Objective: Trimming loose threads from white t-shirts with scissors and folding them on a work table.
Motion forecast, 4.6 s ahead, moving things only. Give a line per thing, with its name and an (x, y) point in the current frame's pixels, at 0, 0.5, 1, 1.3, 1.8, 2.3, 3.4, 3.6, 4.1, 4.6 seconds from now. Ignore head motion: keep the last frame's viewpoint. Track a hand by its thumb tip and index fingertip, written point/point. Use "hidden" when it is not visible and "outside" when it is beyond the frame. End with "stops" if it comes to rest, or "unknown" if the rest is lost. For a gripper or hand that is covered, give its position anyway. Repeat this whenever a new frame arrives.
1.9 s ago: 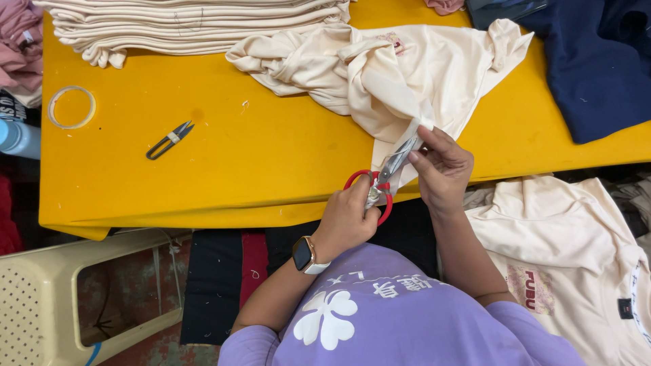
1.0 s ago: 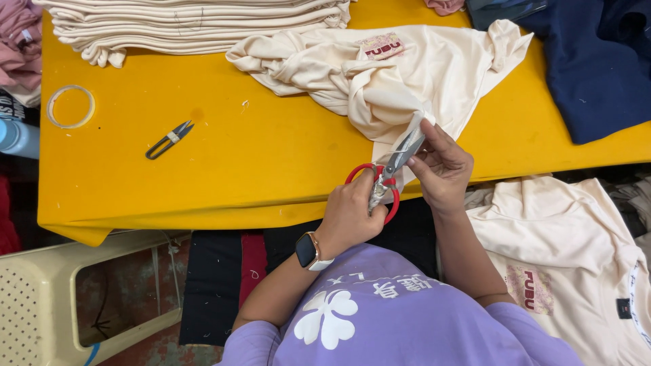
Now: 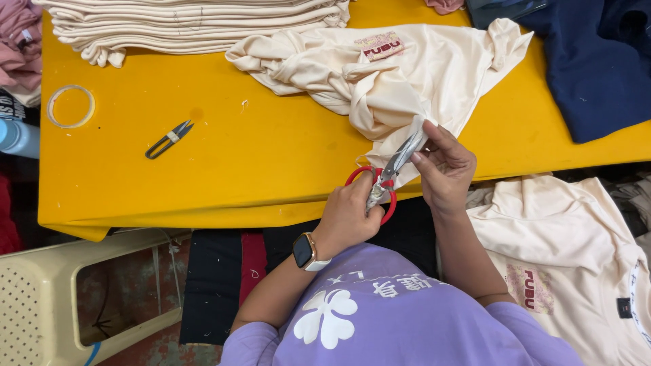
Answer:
red-handled scissors: (386, 177) (371, 169) (355, 164) (344, 159) (336, 172) (354, 183) (364, 176) stops
left hand: (374, 209)/(374, 188) (373, 194)/(367, 178) (375, 181)/(362, 162) (370, 172)/(355, 161) (359, 188)/(349, 174) (350, 205)/(347, 192) (363, 201)/(361, 187) (358, 203)/(357, 191) (354, 207)/(351, 190) (359, 204)/(357, 192)
right hand: (411, 156)/(430, 125) (406, 158)/(432, 117) (398, 163)/(432, 110) (389, 161)/(415, 101) (371, 156)/(388, 113) (381, 159)/(395, 125) (381, 157)/(397, 127) (383, 150)/(391, 125) (385, 152)/(396, 118) (389, 148)/(399, 119)

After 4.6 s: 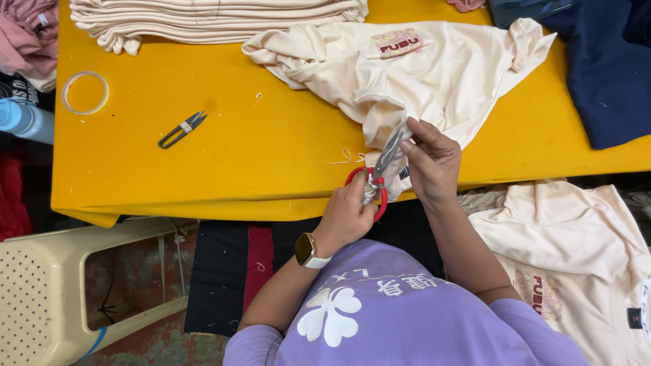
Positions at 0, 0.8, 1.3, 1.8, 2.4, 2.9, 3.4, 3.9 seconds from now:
red-handled scissors: (375, 177) (380, 171) (382, 173) (386, 171) (388, 169) (389, 168) (362, 159) (360, 165)
left hand: (370, 203)/(369, 191) (379, 201)/(372, 184) (380, 201)/(376, 184) (385, 200)/(383, 183) (387, 199)/(384, 177) (390, 197)/(382, 178) (392, 175)/(372, 153) (384, 191)/(372, 172)
right hand: (402, 147)/(414, 119) (400, 152)/(417, 115) (406, 149)/(420, 121) (409, 151)/(425, 117) (400, 158)/(421, 116) (399, 157)/(420, 113) (399, 162)/(418, 117) (413, 147)/(419, 98)

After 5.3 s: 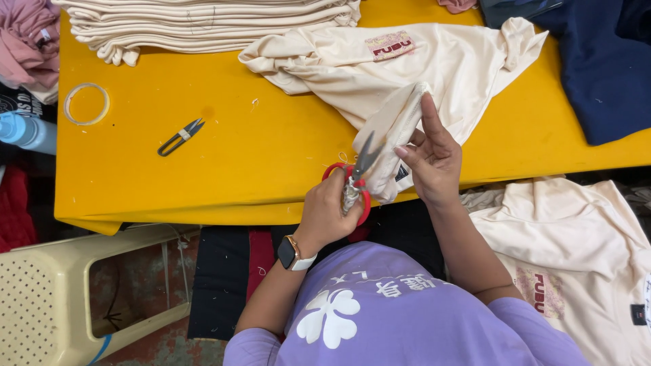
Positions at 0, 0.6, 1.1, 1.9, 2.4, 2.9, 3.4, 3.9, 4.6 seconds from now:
red-handled scissors: (355, 178) (371, 178) (375, 177) (375, 179) (382, 172) (383, 172) (386, 170) (387, 166) (388, 161)
left hand: (363, 199)/(351, 182) (363, 202)/(363, 187) (368, 202)/(367, 185) (369, 207)/(367, 189) (377, 199)/(373, 182) (378, 200)/(374, 182) (380, 199)/(378, 181) (384, 196)/(381, 173) (385, 193)/(390, 162)
right hand: (397, 151)/(428, 101) (397, 153)/(428, 109) (396, 153)/(429, 109) (409, 149)/(431, 114) (403, 152)/(427, 116) (401, 154)/(428, 118) (400, 156)/(426, 121) (397, 161)/(422, 126) (400, 154)/(414, 128)

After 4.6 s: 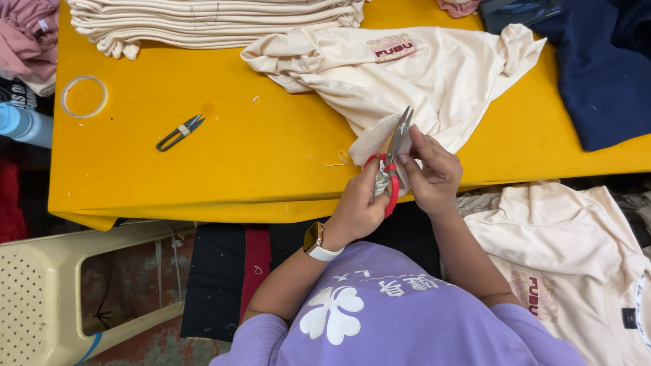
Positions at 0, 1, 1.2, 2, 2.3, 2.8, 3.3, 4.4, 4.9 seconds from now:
red-handled scissors: (390, 161) (148, 133) (202, 130) (260, 174) (297, 173) (268, 192) (260, 213) (336, 176) (358, 173)
cream t-shirt with red logo: (404, 81) (385, 103) (420, 58) (385, 67) (385, 68) (381, 76) (372, 82) (379, 81) (378, 80)
left hand: (386, 193)/(391, 162) (192, 152)/(181, 139) (226, 135)/(223, 123) (279, 169)/(274, 169) (322, 169)/(314, 172) (293, 199)/(283, 195) (282, 235)/(277, 225) (341, 198)/(333, 183) (352, 198)/(349, 182)
right hand: (401, 155)/(415, 128) (494, 133)/(500, 109) outside (364, 101)/(349, 68) (374, 113)/(387, 58) (391, 104)/(400, 60) (385, 112)/(398, 69) (375, 144)/(384, 118) (385, 147)/(405, 105)

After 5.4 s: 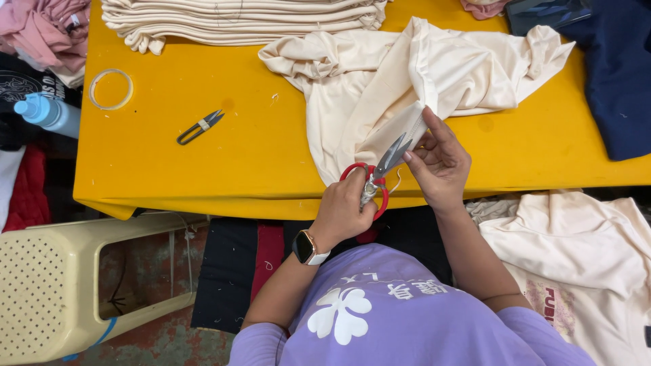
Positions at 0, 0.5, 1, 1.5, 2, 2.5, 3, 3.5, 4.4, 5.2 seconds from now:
red-handled scissors: (375, 177) (378, 178) (385, 173) (389, 173) (389, 178) (392, 178) (395, 174) (401, 168) (402, 170) (380, 158)
left hand: (368, 204)/(368, 187) (369, 203)/(370, 183) (376, 201)/(375, 182) (381, 200)/(379, 182) (379, 204)/(380, 187) (383, 204)/(382, 189) (386, 202)/(386, 184) (392, 198)/(391, 180) (392, 200)/(391, 182) (392, 181)/(386, 160)
right hand: (402, 154)/(431, 110) (407, 152)/(433, 109) (408, 152)/(432, 113) (415, 151)/(434, 117) (421, 147)/(435, 124) (426, 149)/(443, 122) (429, 147)/(446, 123) (426, 148)/(451, 114) (430, 145)/(453, 114) (414, 154)/(442, 112)

